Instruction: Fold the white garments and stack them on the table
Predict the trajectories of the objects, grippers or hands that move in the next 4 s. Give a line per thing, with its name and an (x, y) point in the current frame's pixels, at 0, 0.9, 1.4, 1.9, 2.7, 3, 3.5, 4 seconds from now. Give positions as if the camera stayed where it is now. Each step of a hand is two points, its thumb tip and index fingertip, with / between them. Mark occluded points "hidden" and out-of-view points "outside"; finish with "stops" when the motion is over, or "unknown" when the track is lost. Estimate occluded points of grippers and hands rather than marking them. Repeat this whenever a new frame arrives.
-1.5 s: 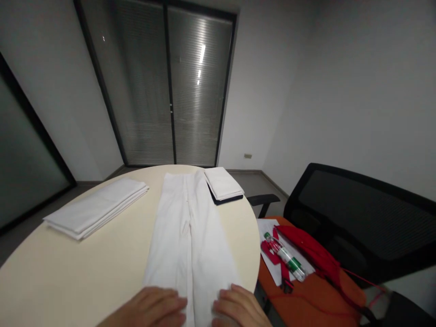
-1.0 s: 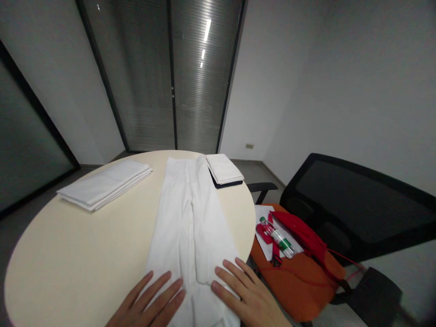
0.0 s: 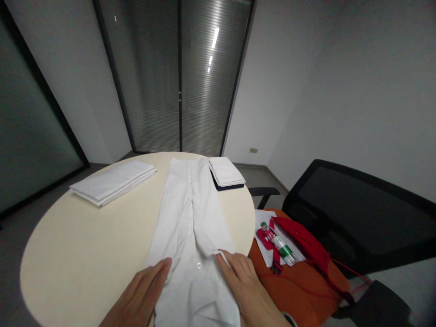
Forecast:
white shirt: (192, 238) (189, 229) (188, 226) (191, 219) (194, 220) (195, 217) (195, 215) (196, 213)
left hand: (149, 306)/(170, 266) (158, 290)/(178, 284) (171, 291)/(173, 289) (177, 258)/(199, 250) (209, 304)/(224, 267) (203, 280)/(226, 268) (201, 252)/(209, 231) (195, 242)/(203, 238)
right hand: (234, 304)/(214, 257) (227, 269)/(218, 257) (229, 264)/(221, 252) (228, 258)/(233, 239) (238, 238)/(245, 230) (232, 236)/(233, 237) (239, 234)/(240, 234) (218, 257)/(211, 253)

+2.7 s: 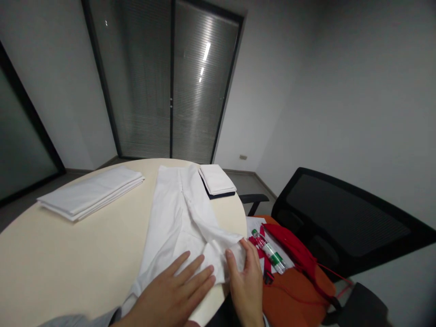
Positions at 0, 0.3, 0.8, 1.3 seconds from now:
left hand: outside/(217, 284) (193, 301)/(219, 285) (192, 269)/(200, 244) (185, 258)/(194, 252)
right hand: (230, 250)/(237, 241) (225, 248)/(225, 249) (231, 246)/(232, 247) (209, 273)/(203, 269)

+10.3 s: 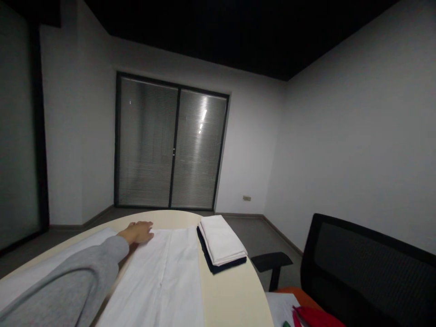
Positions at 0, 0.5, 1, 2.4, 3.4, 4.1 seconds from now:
white shirt: (160, 283) (164, 274) (166, 272) outside outside outside
left hand: (150, 236)/(153, 225) (146, 238)/(157, 227) (147, 238)/(156, 231) (103, 306)/(136, 279) (152, 309)/(168, 288) (149, 284)/(168, 262)

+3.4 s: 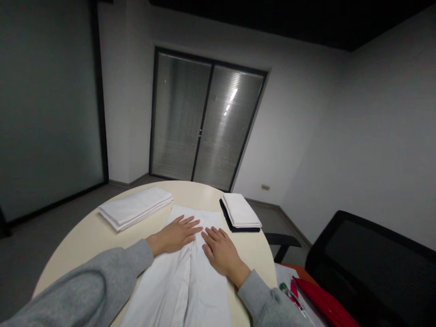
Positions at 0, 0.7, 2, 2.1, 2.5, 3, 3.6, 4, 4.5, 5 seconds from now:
white shirt: (185, 271) (184, 275) (186, 276) (184, 277) (184, 279) (186, 270) (187, 272) (185, 275) (184, 283) (185, 283)
left hand: (194, 237)/(203, 230) (192, 223)/(204, 214) (193, 229)/(200, 223) (188, 227)/(197, 222) (176, 221)/(185, 221) (173, 222)/(184, 218) (176, 219)/(177, 219) (174, 221)/(175, 220) stops
right hand: (204, 245)/(201, 234) (208, 245)/(205, 236) (207, 245)/(208, 231) (207, 245)/(208, 232) (206, 246)/(207, 238) (209, 243)/(210, 239) (219, 234)/(214, 232) (213, 235)/(213, 225) (210, 235)/(212, 230) (213, 222)/(216, 219)

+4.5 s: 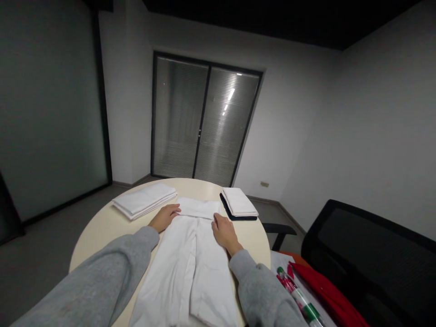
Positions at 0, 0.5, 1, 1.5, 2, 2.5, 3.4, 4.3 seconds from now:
white shirt: (191, 262) (192, 261) (194, 246) (194, 246) (193, 249) (194, 246) (194, 240) (195, 235)
left hand: (178, 213)/(181, 213) (180, 211)/(182, 212) (177, 213)/(180, 207) (178, 208)/(181, 208) (151, 316)/(173, 288) unknown
right hand: (212, 222)/(213, 218) (214, 211)/(216, 209) unknown

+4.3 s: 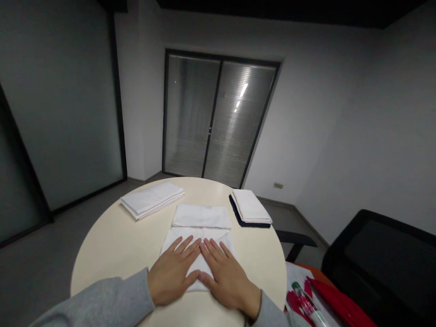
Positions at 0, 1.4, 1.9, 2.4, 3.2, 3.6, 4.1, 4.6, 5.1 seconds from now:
white shirt: (199, 243) (200, 242) (200, 250) (199, 258) (201, 259) (200, 268) (195, 267) (191, 270) (194, 281)
left hand: (199, 274)/(206, 248) (210, 274)/(216, 252) unknown
right hand: (197, 276)/(198, 245) (202, 207)/(203, 202) (199, 265)/(197, 259) (202, 271)/(197, 269) (188, 261)/(197, 231) (205, 265)/(213, 238) (204, 266)/(211, 241) (212, 242)/(211, 233) (194, 268)/(202, 262)

